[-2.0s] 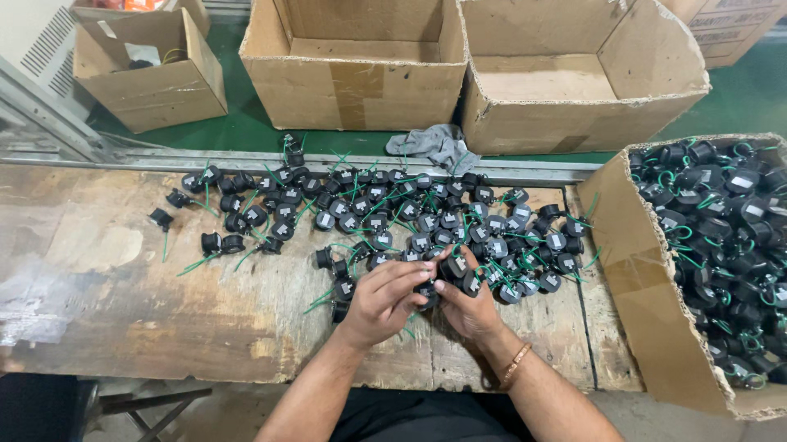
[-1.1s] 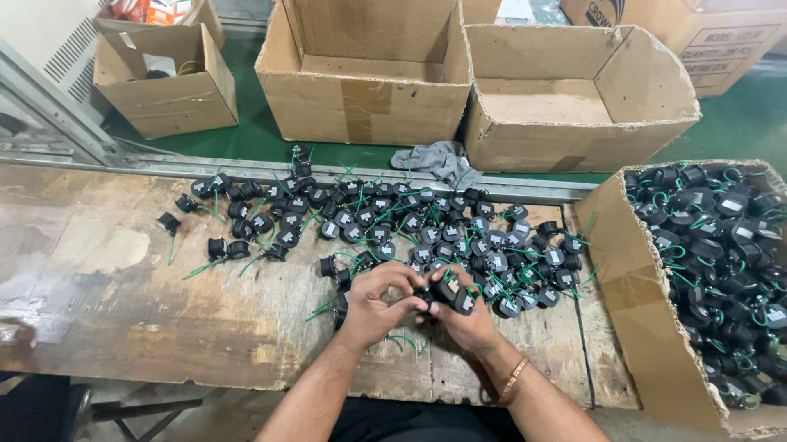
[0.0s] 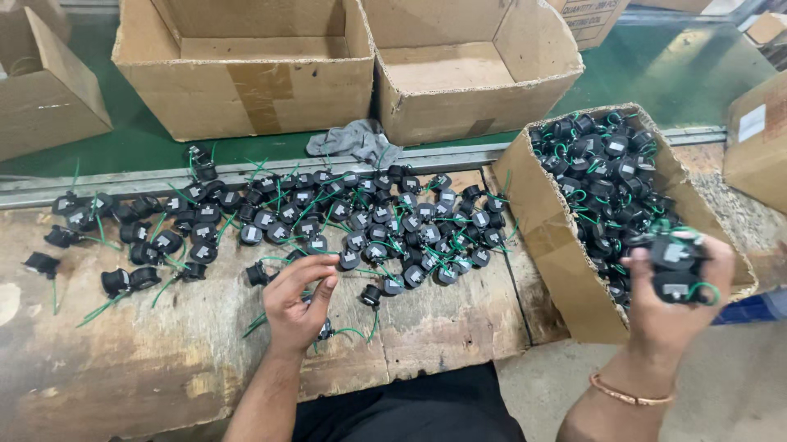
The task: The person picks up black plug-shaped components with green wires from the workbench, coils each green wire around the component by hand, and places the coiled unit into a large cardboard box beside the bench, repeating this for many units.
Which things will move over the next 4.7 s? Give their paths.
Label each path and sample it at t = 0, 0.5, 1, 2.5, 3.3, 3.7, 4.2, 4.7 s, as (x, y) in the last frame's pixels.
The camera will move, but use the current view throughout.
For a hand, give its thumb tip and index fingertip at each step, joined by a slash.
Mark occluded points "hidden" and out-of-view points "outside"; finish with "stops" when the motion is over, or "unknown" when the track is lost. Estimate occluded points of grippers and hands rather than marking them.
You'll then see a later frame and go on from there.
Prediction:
black component with green wire: (392, 285) (392, 285) (394, 284) (376, 243) (390, 245) (391, 246) (401, 236) (400, 241)
left hand: (336, 275)/(330, 268) (299, 285)/(294, 279) (318, 341)/(329, 324) (364, 235)/(366, 224) (375, 238)/(371, 226) (357, 219)/(352, 194) (343, 220)/(347, 200) (360, 226)/(360, 218)
right hand: (627, 249)/(673, 239) (594, 264)/(611, 255) (413, 290)/(413, 275) (365, 257)/(373, 235) (377, 244)/(389, 226) (377, 247)/(374, 222) (379, 239)/(387, 208) (361, 272)/(362, 237)

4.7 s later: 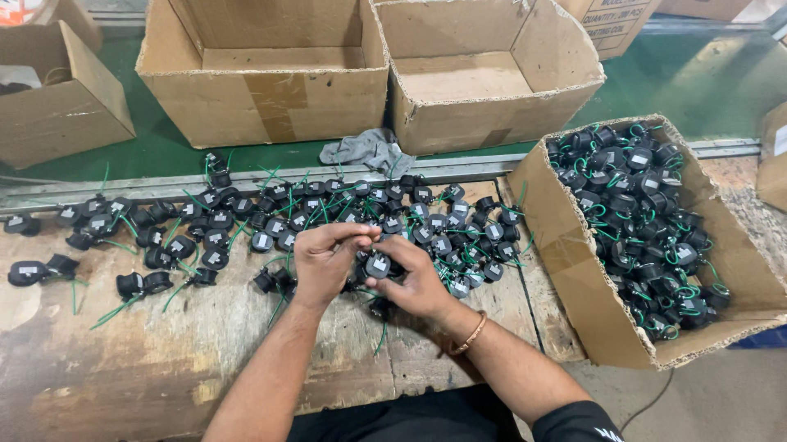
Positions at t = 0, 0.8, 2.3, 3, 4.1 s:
black component with green wire: (378, 265) (391, 257) (389, 254) (422, 262) (409, 265)
left hand: (370, 236)/(370, 228) (390, 253)/(379, 243) (386, 254)/(381, 243) (370, 250)/(365, 242) (387, 264)/(386, 247)
right hand: (370, 282)/(372, 247) (380, 262)/(394, 246) (376, 271)/(387, 245) (391, 262)/(417, 252) (379, 268)/(388, 241)

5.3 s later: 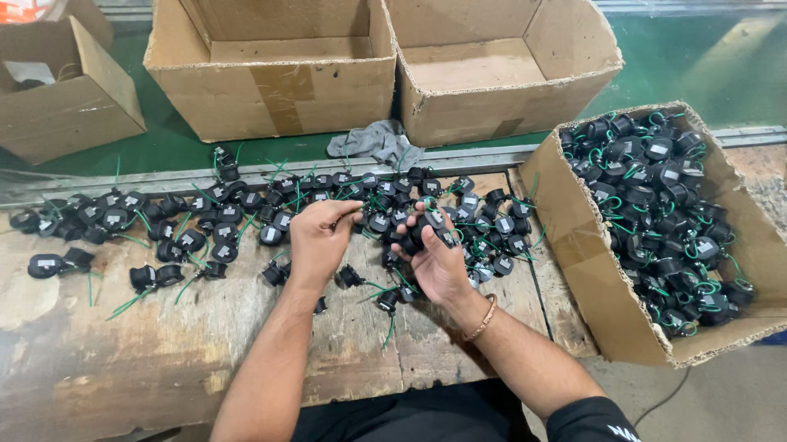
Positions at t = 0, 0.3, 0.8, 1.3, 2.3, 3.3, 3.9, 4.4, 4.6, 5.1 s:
black component with green wire: (446, 238) (428, 248) (439, 254) (437, 256) (534, 271) hidden hidden hidden hidden hidden
black component with green wire: (434, 222) (413, 234) (427, 234) (429, 235) (526, 245) hidden hidden hidden hidden hidden
black component with green wire: hidden (387, 257) (399, 247) (397, 247) (490, 244) hidden hidden hidden hidden hidden
black component with green wire: hidden hidden hidden hidden (409, 289) (409, 289) (408, 273) (407, 261) (396, 261) (396, 266)
left hand: (354, 214)/(355, 203) (386, 235)/(387, 223) (389, 247)/(396, 234) (384, 248)/(383, 237) (360, 222)/(356, 215) (366, 221)/(362, 214) (378, 229)/(374, 193) (348, 210)/(344, 202) (374, 227)/(375, 220) (388, 240)/(395, 234)
right hand: (428, 230)/(422, 207) (406, 252)/(399, 221) (405, 253)/(419, 217) (404, 252)/(417, 224) (497, 261)/(522, 227) (760, 280)/outside (410, 298)/(408, 290) (391, 261)/(399, 227) (385, 276)/(392, 229) (388, 282)/(386, 255)

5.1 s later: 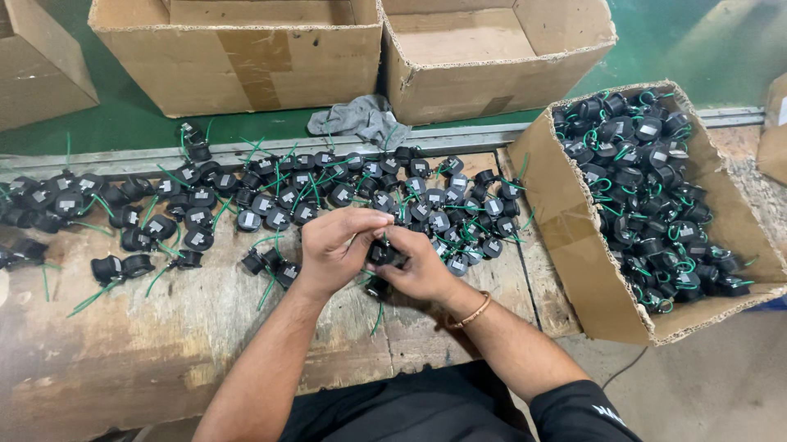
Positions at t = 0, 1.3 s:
black component with green wire: (384, 252) (719, 260)
right hand: (375, 268)/(373, 239) (702, 253)/(731, 221)

